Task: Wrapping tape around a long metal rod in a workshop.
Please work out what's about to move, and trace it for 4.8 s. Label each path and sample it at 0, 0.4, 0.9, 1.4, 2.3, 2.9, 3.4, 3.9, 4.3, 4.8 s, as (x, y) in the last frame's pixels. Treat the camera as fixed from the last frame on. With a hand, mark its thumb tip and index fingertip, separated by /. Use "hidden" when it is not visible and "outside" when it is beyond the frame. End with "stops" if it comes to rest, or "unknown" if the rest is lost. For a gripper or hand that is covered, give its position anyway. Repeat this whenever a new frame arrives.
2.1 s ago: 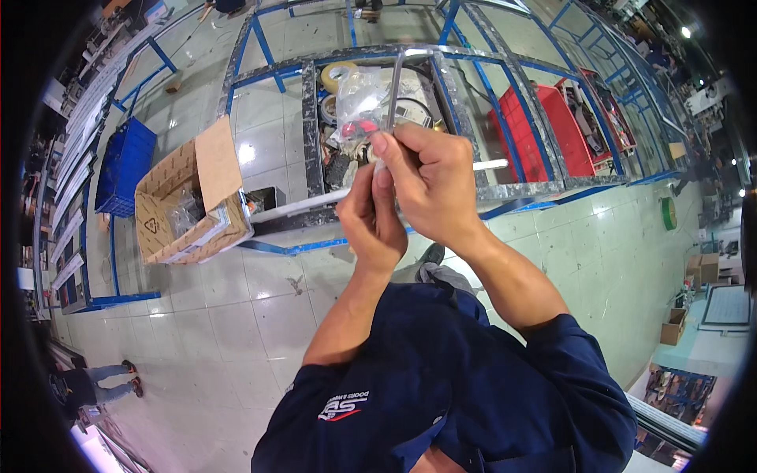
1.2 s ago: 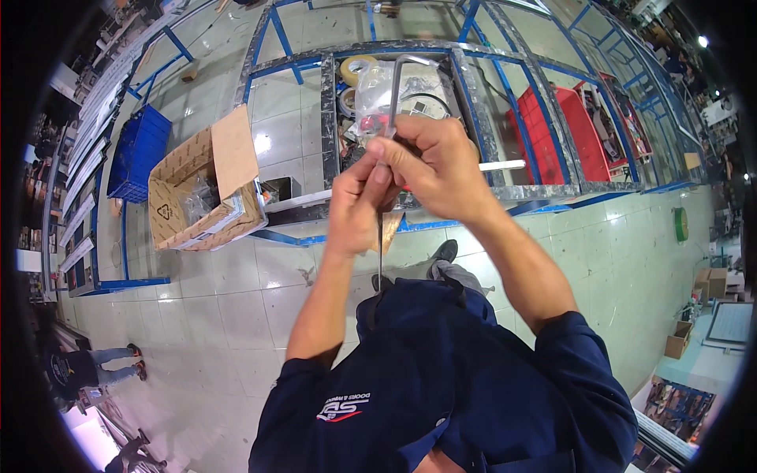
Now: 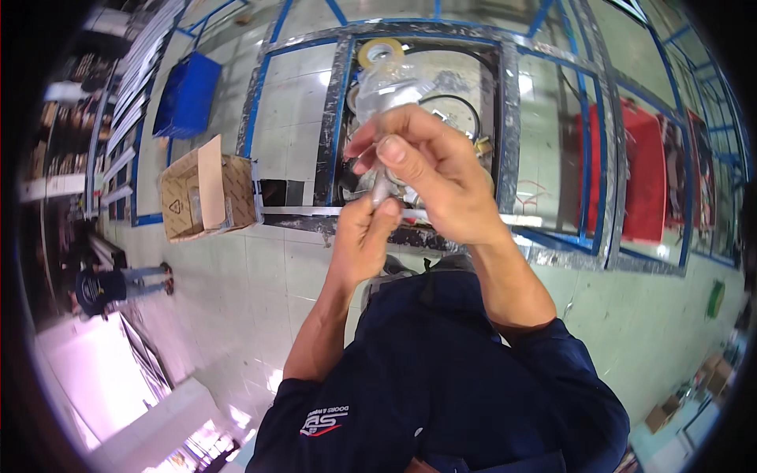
long metal rod with bent end: (381, 189) (423, 156) (424, 178) (426, 169) (417, 167) (421, 165) (431, 144) (434, 138) (419, 126) (388, 152)
left hand: (384, 199)/(392, 213) (413, 180)/(423, 199) (415, 200)/(424, 225) (415, 194)/(426, 218) (407, 186)/(419, 210) (410, 181)/(426, 204) (425, 157)/(443, 175) (429, 146)/(446, 159) (412, 125)/(427, 151) (379, 136)/(400, 153)
right hand: (387, 138)/(372, 156) (486, 53)/(456, 57) (469, 85)/(452, 97) (472, 74)/(457, 85) (451, 75)/(445, 75) (446, 71)/(435, 72) (445, 67)/(434, 74) (441, 68)/(431, 75) (438, 91)/(428, 100) (477, 161)/(477, 162)

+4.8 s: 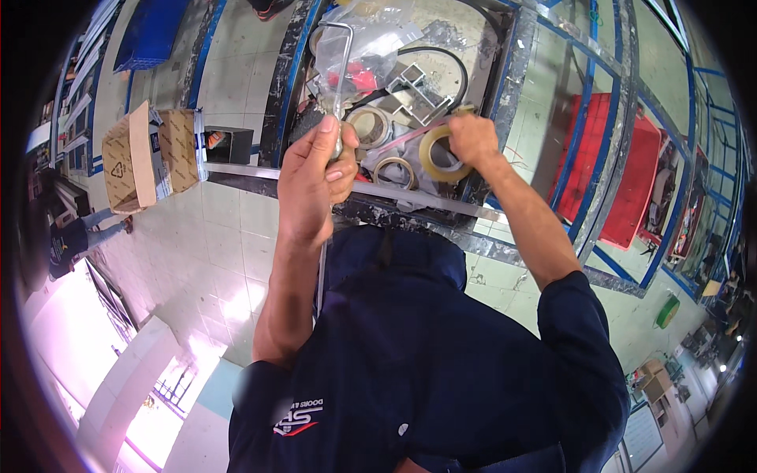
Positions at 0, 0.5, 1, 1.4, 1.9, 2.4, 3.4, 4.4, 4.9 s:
long metal rod with bent end: (336, 142) (322, 127) (273, 132) (293, 150) (329, 136) (358, 175) (319, 209) (300, 288) (257, 332)
large clear tape roll: (445, 154) (450, 124) (456, 126) (456, 121) (454, 157) (409, 160) (406, 167) (364, 209) (299, 276)
thin, nearly empty tape roll: (394, 175) (394, 175) (397, 172) (374, 161) (374, 161) hidden hidden hidden hidden
left hand: (326, 118)/(353, 143) (319, 128)/(345, 146) (269, 138)/(297, 151) (314, 139)/(325, 144) (358, 150)/(360, 136) (386, 196)/(391, 160) (383, 201)/(383, 156) (349, 261)/(346, 219) (292, 322)/(289, 292)
right hand: (457, 133)/(456, 132) (458, 107)/(458, 96) (405, 170)/(417, 164) (430, 134)/(449, 126) (511, 121)/(468, 132) (447, 104)/(406, 108) (414, 143)/(405, 116) (372, 192)/(346, 166) (299, 331)/(254, 297)

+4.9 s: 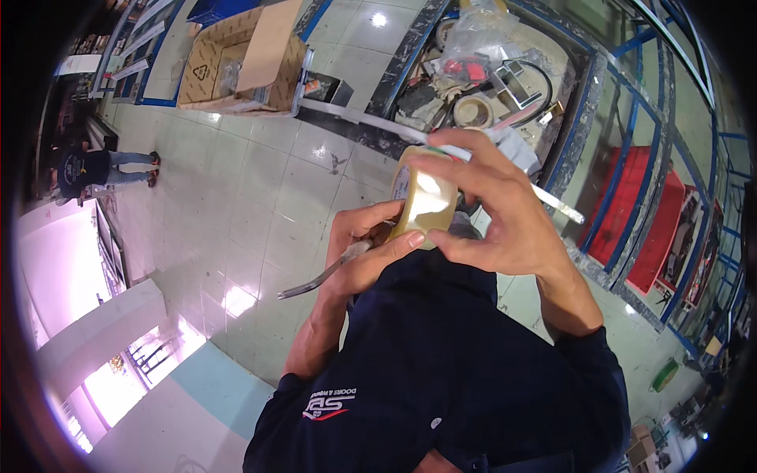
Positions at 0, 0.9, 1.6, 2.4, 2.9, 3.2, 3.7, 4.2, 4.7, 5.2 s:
long metal rod with bent end: (356, 250) (229, 301) (184, 264) (132, 218) (111, 184) (99, 166) (94, 143) (91, 116) (92, 104) (85, 108)
large clear tape roll: (425, 199) (258, 261) (209, 233) (148, 197) (123, 177) (109, 160) (101, 128) (99, 106) (98, 95) (91, 103)
left hand: (418, 236)/(417, 207) (244, 290)/(240, 272) (191, 244)/(194, 234) (131, 201)/(137, 197) (112, 174)/(116, 179) (101, 159)/(103, 161) (96, 133)/(95, 132) (94, 109)/(93, 109) (93, 98)/(93, 98) (86, 103)/(86, 103)
right hand: (448, 232)/(423, 167) (237, 279)/(216, 260) (183, 225)/(186, 220) (127, 187)/(129, 185) (108, 167)/(110, 167) (99, 153)/(100, 154) (90, 132)/(91, 128) (92, 111)/(93, 106) (91, 99)/(92, 95) (87, 103)/(87, 102)

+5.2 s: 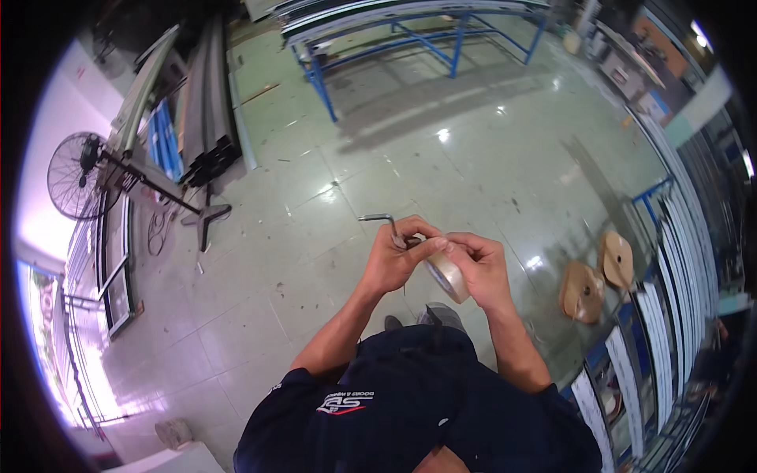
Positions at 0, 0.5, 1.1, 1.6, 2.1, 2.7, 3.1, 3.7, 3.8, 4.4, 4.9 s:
long metal rod with bent end: (399, 241) (279, 89) (255, 36) (258, 27) (253, 25) (243, 24) (240, 24) (241, 27) stops
large clear tape roll: (446, 272) (320, 91) (255, 23) (265, 17) (266, 11) (248, 11) (249, 17) (247, 24) (245, 24) (246, 21) (237, 18)
left hand: (441, 244)/(439, 239) (273, 83)/(288, 84) (255, 40)/(255, 38) (255, 28)/(253, 34) (252, 23)/(250, 26) (243, 25)/(244, 25) (239, 24)/(240, 24) (239, 27)/(239, 30) (240, 28)/(239, 31) (247, 31)/(246, 33) (245, 34)/(246, 32)
right hand: (445, 248)/(440, 241) (320, 83)/(319, 85) (249, 26)/(253, 23) (255, 20)/(261, 21) (253, 14)/(256, 15) (242, 18)/(248, 5) (243, 24)/(251, 15) (244, 26)/(247, 27) (247, 20)/(246, 27) (245, 22)/(247, 23) (234, 19)/(240, 20)

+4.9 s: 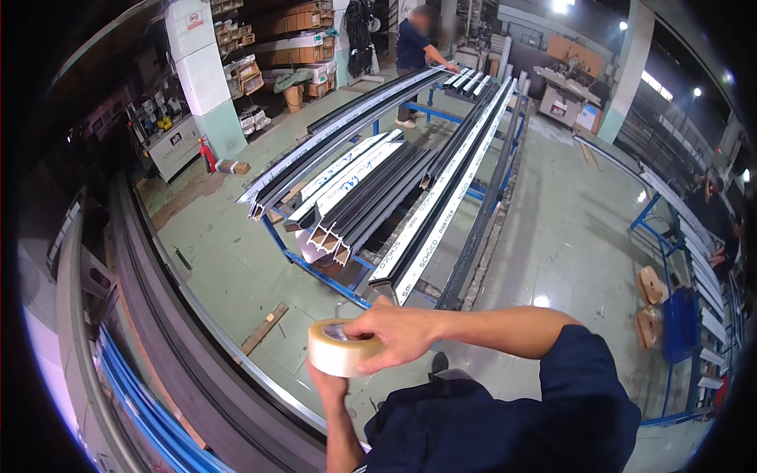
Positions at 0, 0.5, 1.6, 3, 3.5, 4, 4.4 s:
long metal rod with bent end: (366, 351) (354, 345) (362, 341) (374, 301) (390, 299) (406, 296) (391, 290)
large clear tape roll: (344, 346) (380, 325) (400, 312) (399, 297) (392, 295) (393, 264) (416, 275)
left hand: (344, 347)/(335, 335) (353, 344)/(355, 348) (360, 318)/(369, 320) (374, 302)/(378, 312) (379, 305)/(385, 307) (408, 299)/(411, 310) (391, 292)/(400, 301)
right hand: (359, 369)/(363, 350) (406, 342)/(391, 333) (401, 335)/(403, 328) (411, 256)/(391, 306) (432, 231)/(403, 293) (393, 221)/(389, 283) (421, 293)/(424, 287)

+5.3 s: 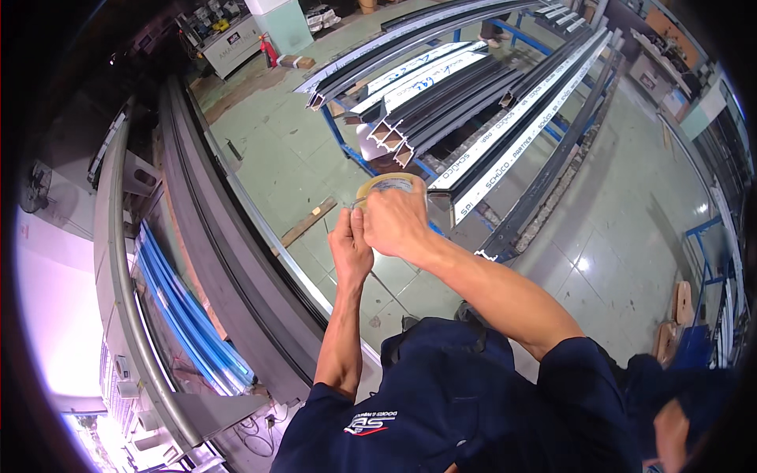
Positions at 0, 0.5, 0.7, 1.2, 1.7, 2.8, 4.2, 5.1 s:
long metal rod with bent end: (360, 242) (310, 248) (297, 284) (314, 214) (351, 146) (268, 94) (507, 143) (517, 226)
large clear tape roll: (390, 193) (371, 211) (375, 218) (451, 145) stops
left hand: (359, 208)/(361, 224) (316, 239)/(325, 254) (271, 246)/(285, 261) (268, 200)/(283, 207) (274, 124)/(276, 143) (223, 3)/(239, 1) (545, 72)/(542, 83) (576, 169)/(577, 179)
right hand: (366, 215)/(381, 214) (339, 223)/(347, 221) (369, 221)/(380, 216) (440, 160)/(444, 153) (378, 161)/(381, 150) (286, 138)/(293, 132) (462, 191)/(448, 205) (374, 314)/(376, 320)

